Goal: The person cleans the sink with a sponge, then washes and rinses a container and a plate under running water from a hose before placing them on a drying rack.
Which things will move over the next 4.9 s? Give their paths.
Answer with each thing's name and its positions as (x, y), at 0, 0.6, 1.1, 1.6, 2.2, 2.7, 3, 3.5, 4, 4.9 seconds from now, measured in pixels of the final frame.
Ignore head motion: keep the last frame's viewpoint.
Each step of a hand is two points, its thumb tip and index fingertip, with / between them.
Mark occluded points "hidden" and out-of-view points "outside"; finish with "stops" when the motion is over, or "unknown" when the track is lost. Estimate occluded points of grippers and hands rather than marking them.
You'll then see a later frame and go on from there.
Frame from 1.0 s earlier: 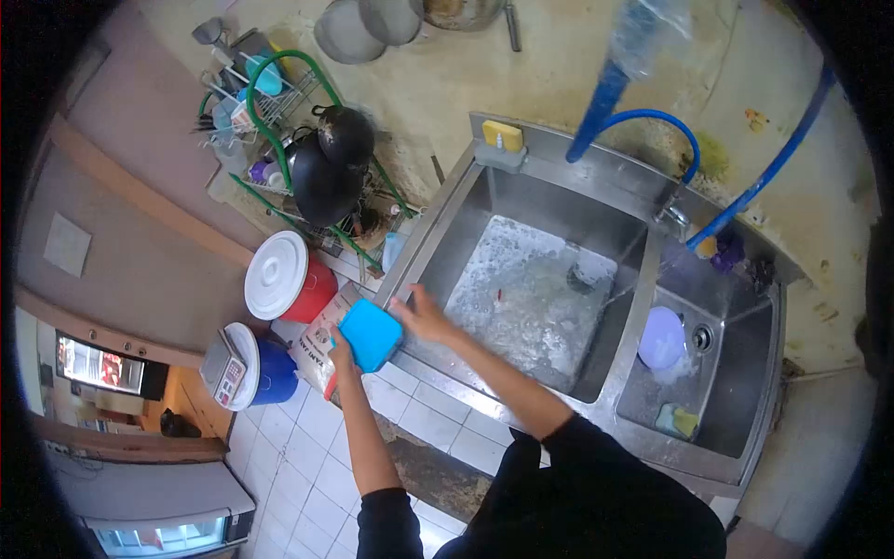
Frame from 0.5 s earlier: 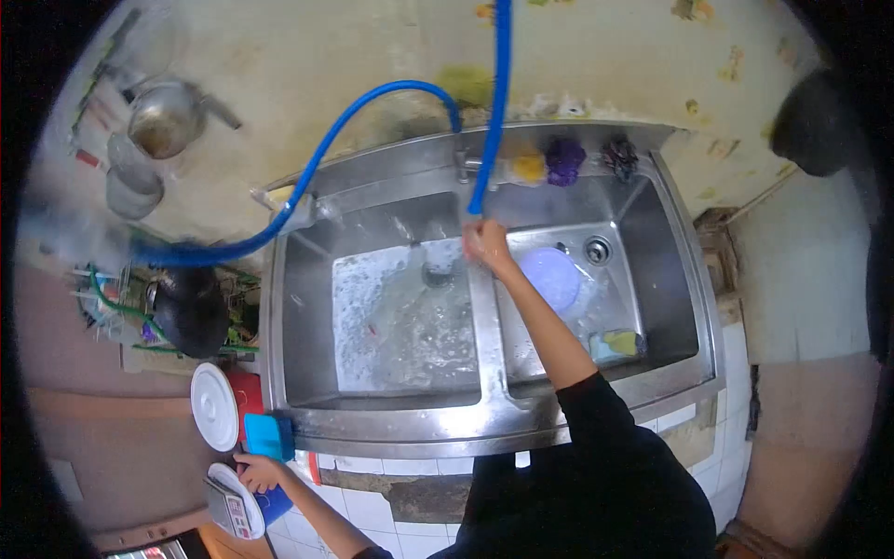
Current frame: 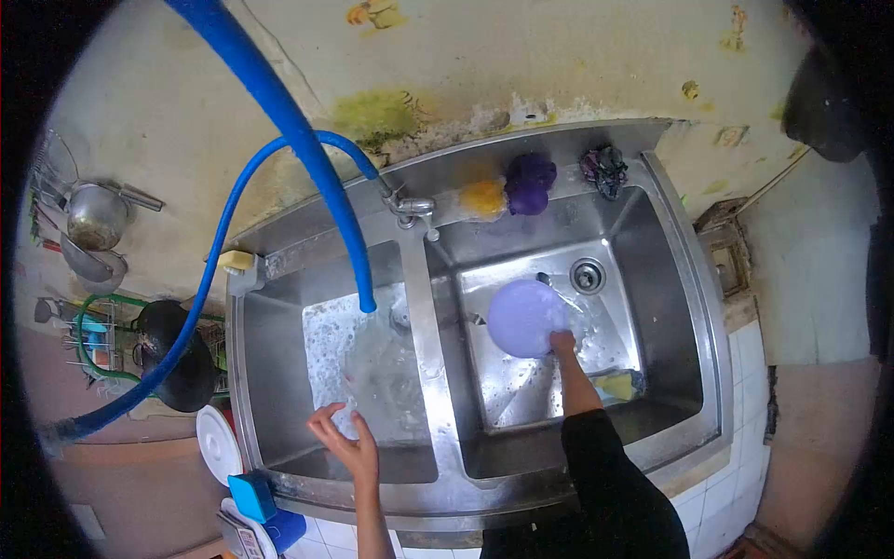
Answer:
lavender plastic plate: (527, 319) (463, 336) (382, 349) (310, 371) (333, 381) (311, 382) (344, 373) (319, 378) (313, 426) (348, 443)
blue water hose: (307, 147) (307, 147) (317, 61) (273, 85) (257, 102) (277, 83) (253, 160) (308, 51) stops
metal spoons: hidden hidden (500, 332) (500, 332) (500, 332) (500, 332) (500, 332) (500, 332) (496, 317) (406, 324)
left hand: (350, 421)/(339, 413) (412, 373)/(419, 363) (317, 352)/(338, 344) (260, 368)/(275, 366) (322, 410)/(310, 386) (321, 407)/(308, 385) (322, 376)/(311, 352) (310, 430)/(296, 408) (297, 462)/(286, 460) (324, 488)/(333, 465)
right hand: (548, 332)/(560, 334) (509, 299)/(517, 284) (303, 309)/(312, 305) (247, 301)/(259, 297) (279, 352)/(293, 363) (301, 339)/(316, 353) (291, 343)/(301, 343) (478, 298)/(482, 299) (502, 334)/(503, 322) (414, 346)/(405, 340)

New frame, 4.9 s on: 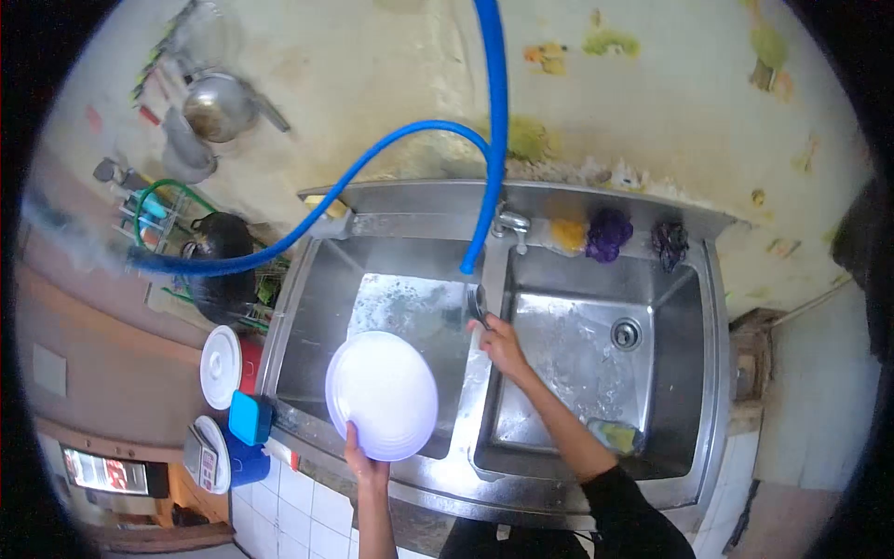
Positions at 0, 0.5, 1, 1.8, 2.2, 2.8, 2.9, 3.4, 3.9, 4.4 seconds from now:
blue square plastic container: (250, 418) (250, 418) (250, 418) (250, 418) (250, 418) (250, 418) (250, 418) (250, 418) (244, 411) (167, 407)
lavender plastic plate: (381, 395) (357, 429) (341, 429) (340, 432) (356, 431) (310, 442) (313, 427) (290, 412) (304, 347) (97, 215)
metal spoons: (479, 310) (448, 326) (460, 323) (460, 306) (505, 269) (579, 269) (586, 314) (320, 396) (319, 356) (101, 203)
left hand: (349, 424)/(362, 409) (318, 454)/(334, 440) (306, 455)/(324, 441) (310, 460)/(324, 447) (326, 462)/(341, 450) (301, 469)/(292, 458) (309, 460)/(292, 445) (270, 424)/(261, 407) (218, 426)/(231, 423) (157, 415)/(166, 419)
right hand: (480, 330)/(472, 323) (460, 288)/(444, 289) (463, 297)/(466, 294) (454, 275)/(450, 277) (490, 272)/(513, 255) (571, 217)/(557, 222) (584, 264)/(567, 270) (316, 398)/(304, 378) (308, 354)/(322, 344) (97, 209)/(100, 200)

